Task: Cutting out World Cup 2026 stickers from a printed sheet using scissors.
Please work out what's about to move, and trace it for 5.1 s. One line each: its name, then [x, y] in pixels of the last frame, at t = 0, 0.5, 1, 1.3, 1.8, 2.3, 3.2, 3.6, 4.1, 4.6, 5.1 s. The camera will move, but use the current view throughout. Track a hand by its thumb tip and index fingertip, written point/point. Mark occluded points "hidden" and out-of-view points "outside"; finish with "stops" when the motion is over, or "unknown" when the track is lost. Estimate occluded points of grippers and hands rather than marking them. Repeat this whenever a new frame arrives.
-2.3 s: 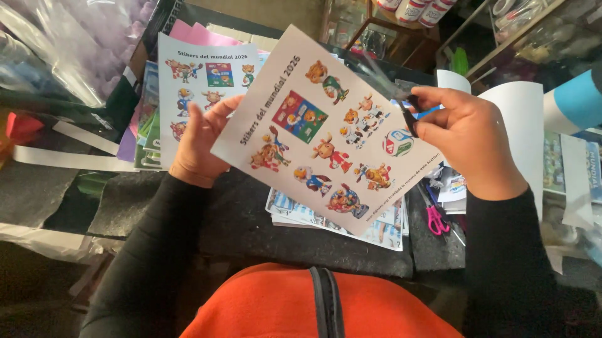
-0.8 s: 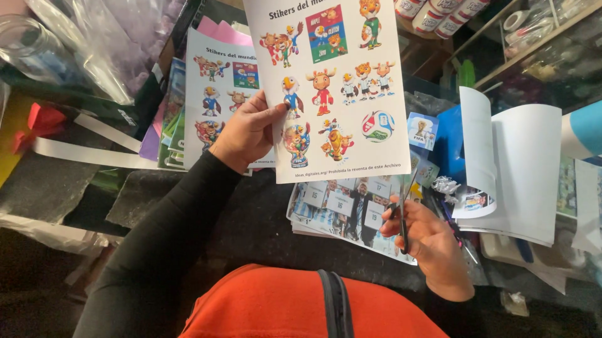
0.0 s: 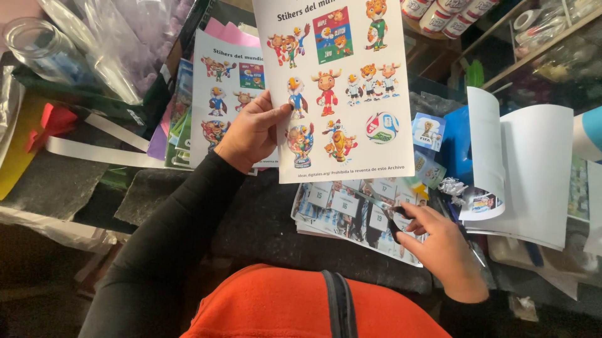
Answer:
World Cup mascot sticker sheet: [337, 81] [339, 86] [340, 87] [338, 82] [335, 79] [330, 76] [354, 94] [350, 91] [321, 68] stops
black-handled scissors: [386, 211] [383, 209] [384, 208] [384, 206] [360, 223] [377, 214] [502, 101] [513, 100] [388, 202] [380, 191] [381, 188]
left hand: [287, 104]/[297, 88] [288, 105]/[298, 90] [291, 106]/[300, 91] [289, 105]/[296, 89] [287, 104]/[292, 89] [288, 106]/[290, 88] [308, 130]/[322, 118] [313, 132]/[325, 127] [301, 118]/[311, 109] stops
right hand: [398, 237]/[402, 201] [397, 232]/[400, 203] [397, 231]/[400, 202] [395, 235]/[394, 203] [373, 249]/[360, 223] [376, 237]/[368, 203] [450, 127]/[498, 106] [460, 132]/[491, 109] [383, 226]/[379, 196] [380, 216]/[370, 188] [381, 211]/[372, 184]

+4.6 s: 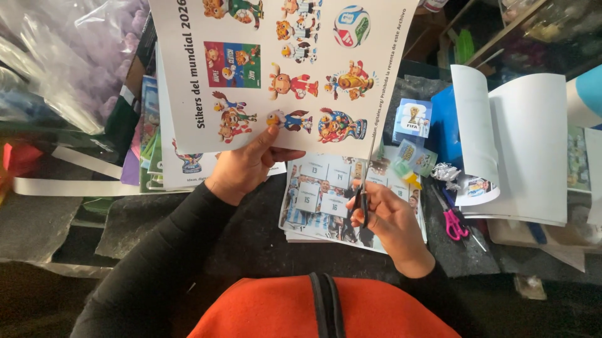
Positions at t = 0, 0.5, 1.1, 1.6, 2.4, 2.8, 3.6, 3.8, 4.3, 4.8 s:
black-handled scissors: [363, 188] [364, 185] [364, 184] [363, 184] [363, 183] [364, 184] [363, 182] [364, 182] [363, 182] [366, 175]
right hand: [364, 213]/[355, 185] [365, 208]/[356, 181] [365, 207]/[355, 181] [361, 204]/[354, 181] [364, 204]/[355, 179] [362, 202]/[355, 180] [359, 202]/[356, 178] [359, 202]/[356, 177] [358, 203]/[355, 178] [364, 201]/[357, 174]

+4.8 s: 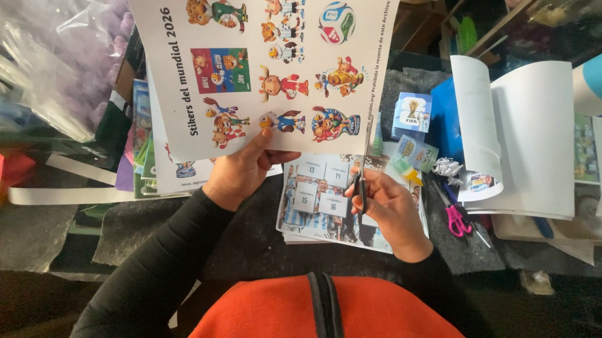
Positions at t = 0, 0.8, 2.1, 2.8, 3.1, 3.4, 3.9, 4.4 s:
World Cup mascot sticker sheet: [269, 69] [271, 71] [271, 72] [282, 82] [282, 83] [281, 82] [281, 82] [286, 88]
black-handled scissors: [362, 172] [364, 170] [364, 162] [371, 159] [371, 160] [371, 160] [372, 159] [378, 154]
left hand: [266, 130]/[274, 117] [267, 129]/[277, 115] [269, 131]/[281, 125] [276, 136]/[287, 124] [277, 136]/[287, 122] [277, 137]/[287, 124] [277, 136]/[287, 120] [280, 141]/[289, 128]
right hand: [360, 199]/[353, 171] [361, 197]/[352, 171] [359, 179]/[357, 162] [364, 174]/[360, 155] [364, 172]/[362, 154] [363, 169]/[362, 152] [359, 171]/[360, 155] [369, 165]/[366, 147]

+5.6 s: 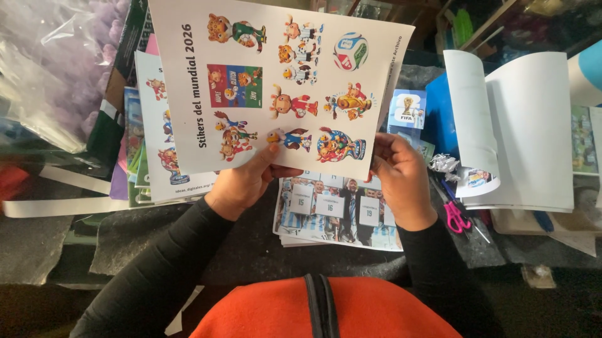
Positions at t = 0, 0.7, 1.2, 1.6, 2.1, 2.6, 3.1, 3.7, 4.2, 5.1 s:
World Cup mascot sticker sheet: [279, 91] [287, 95] [288, 96] [292, 99] [293, 99] [290, 93] [285, 94] [289, 113] [287, 115] [262, 115]
black-handled scissors: [378, 141] [389, 123] [390, 118] [397, 109] [397, 112] [418, 118] [404, 149] [417, 169] [411, 179] [402, 194]
left hand: [274, 145]/[284, 126] [278, 147]/[291, 136] [278, 148]/[290, 136] [278, 150]/[288, 136] [278, 151]/[287, 137] [276, 146]/[285, 128] [268, 144]/[278, 132] [267, 154]/[274, 139] [262, 156]/[272, 136] [239, 143]/[244, 129]
right hand: [366, 154]/[366, 141] [378, 145]/[377, 128] [376, 144]/[376, 130] [380, 140]/[382, 124] [379, 140]/[381, 127] [400, 144]/[402, 131] [400, 184]/[398, 161] [411, 209]/[406, 171] [400, 214]/[400, 178] [410, 219]/[416, 190]

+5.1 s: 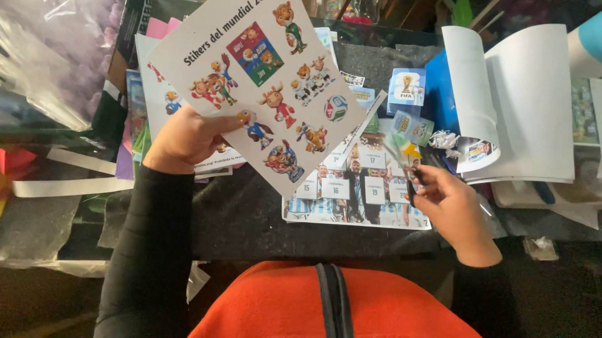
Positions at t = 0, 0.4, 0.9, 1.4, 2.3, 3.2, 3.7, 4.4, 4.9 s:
World Cup mascot sticker sheet: [263, 91] [275, 98] [286, 104] [291, 109] [298, 100] [285, 104] [285, 111] [289, 121] [285, 126]
black-handled scissors: [405, 171] [405, 182] [416, 171] [414, 179] [400, 180] stops
blue FIFA trophy card: [406, 87] [406, 87] [406, 87] [406, 87] [406, 87] [404, 79] [384, 67] stops
left hand: [241, 120]/[245, 106] [253, 124]/[262, 104] [260, 129]/[268, 109] [257, 130]/[267, 107] [260, 111]/[269, 102] [251, 109]/[260, 106] [253, 112]/[259, 111] [257, 115]/[261, 117] [255, 122]/[261, 114]
right hand: [415, 196]/[420, 167] [425, 207]/[426, 180] [429, 197]/[430, 169] [423, 199]/[427, 174] [412, 177]/[417, 164] [389, 102]/[414, 87] [375, 90]/[383, 71] [351, 129]/[364, 83] [359, 93]/[368, 73]

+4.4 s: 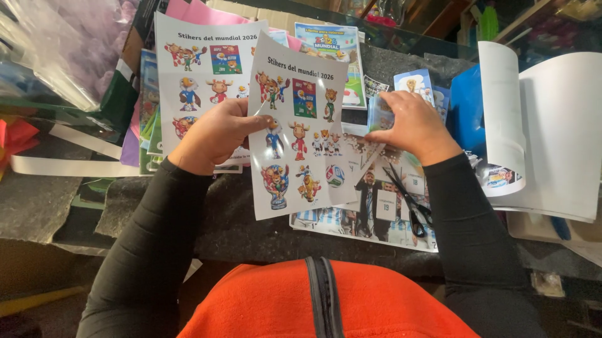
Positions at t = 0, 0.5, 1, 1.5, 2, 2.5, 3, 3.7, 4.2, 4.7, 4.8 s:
World Cup mascot sticker sheet: [301, 127] [296, 132] [296, 132] [296, 132] [297, 125] [300, 125] [308, 109] [313, 108] [257, 67] stops
small team photo sticker: [375, 87] [375, 87] [374, 88] [378, 84] [385, 76] [367, 119] [300, 154] [297, 155] [393, 87] [374, 89] [374, 89]
left hand: [269, 118]/[272, 119] [266, 124]/[273, 116] [259, 131]/[265, 111] [260, 133]/[266, 110] [259, 125]/[266, 109] [259, 118]/[268, 105] [257, 111]/[267, 99] [258, 114]/[267, 100] [197, 82]/[204, 64] [193, 81]/[198, 61] [195, 83]/[203, 64]
right hand: [363, 141]/[382, 95] [376, 105]/[389, 84] [374, 99]/[386, 80] [384, 88]/[387, 83] [396, 77]/[397, 78] [384, 116]/[381, 117] [314, 152]/[311, 149] [312, 150]/[311, 145] [405, 79]/[405, 75] [387, 88]/[399, 77] [381, 80]/[394, 69]

